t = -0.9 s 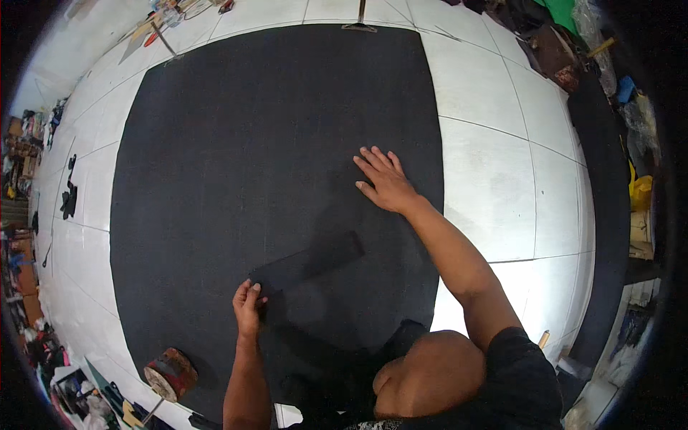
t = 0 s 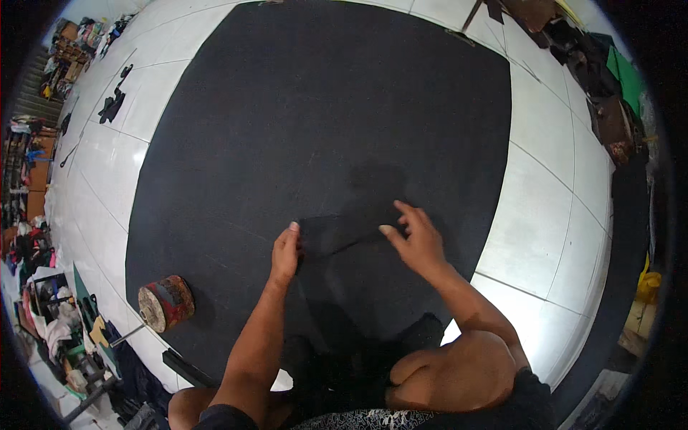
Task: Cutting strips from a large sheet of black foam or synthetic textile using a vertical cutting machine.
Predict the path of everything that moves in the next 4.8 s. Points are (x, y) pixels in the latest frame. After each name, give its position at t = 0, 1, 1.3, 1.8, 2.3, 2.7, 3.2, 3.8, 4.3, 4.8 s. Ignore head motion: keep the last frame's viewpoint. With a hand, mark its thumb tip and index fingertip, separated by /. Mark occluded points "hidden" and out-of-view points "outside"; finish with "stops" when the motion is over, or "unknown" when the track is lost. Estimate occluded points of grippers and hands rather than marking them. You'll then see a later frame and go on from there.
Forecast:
black foam strip: (344, 231) (346, 229) (363, 219) (263, 257) (22, 265) hidden hidden (36, 100) (86, 29) outside
left hand: (294, 223)/(300, 227) (320, 228)/(303, 226) (337, 218)/(331, 205) (120, 220)/(156, 198) (29, 206)/(57, 202) unknown
right hand: (381, 231)/(398, 204) (379, 247)/(377, 214) (392, 235)/(388, 200) (371, 301)/(366, 243) unknown

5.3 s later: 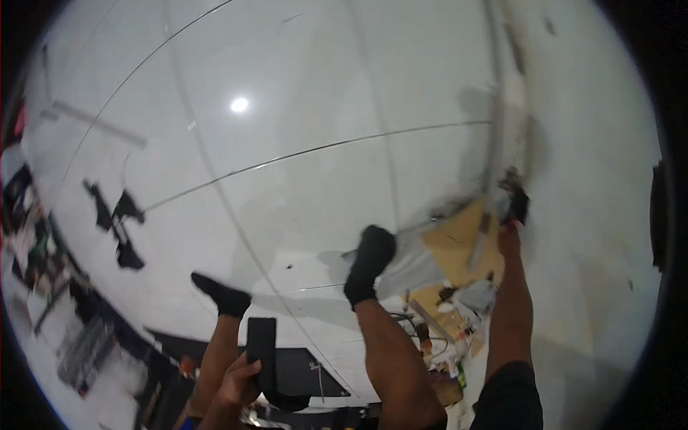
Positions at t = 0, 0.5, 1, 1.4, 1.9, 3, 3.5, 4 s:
black foam strip: (264, 368) (234, 400) (101, 378) (81, 354) (51, 323) (45, 226) (57, 240) (56, 240)
red utility knife: (511, 221) (464, 237) (122, 175) (64, 121) (31, 125) hidden (67, 85) (59, 96)
left hand: (258, 362)/(269, 345) (224, 398)/(237, 381) (91, 369)/(97, 361) (73, 351)/(84, 347) (49, 322)/(55, 319) (43, 232)/(46, 229) (55, 249)/(55, 245) (54, 249)/(56, 247)
right hand: (501, 225)/(508, 217) (455, 239)/(463, 235) (105, 199)/(114, 194) (55, 137)/(61, 130) (29, 134)/(30, 132) (49, 127)/(51, 122) (63, 100)/(64, 90) (55, 108)/(56, 100)

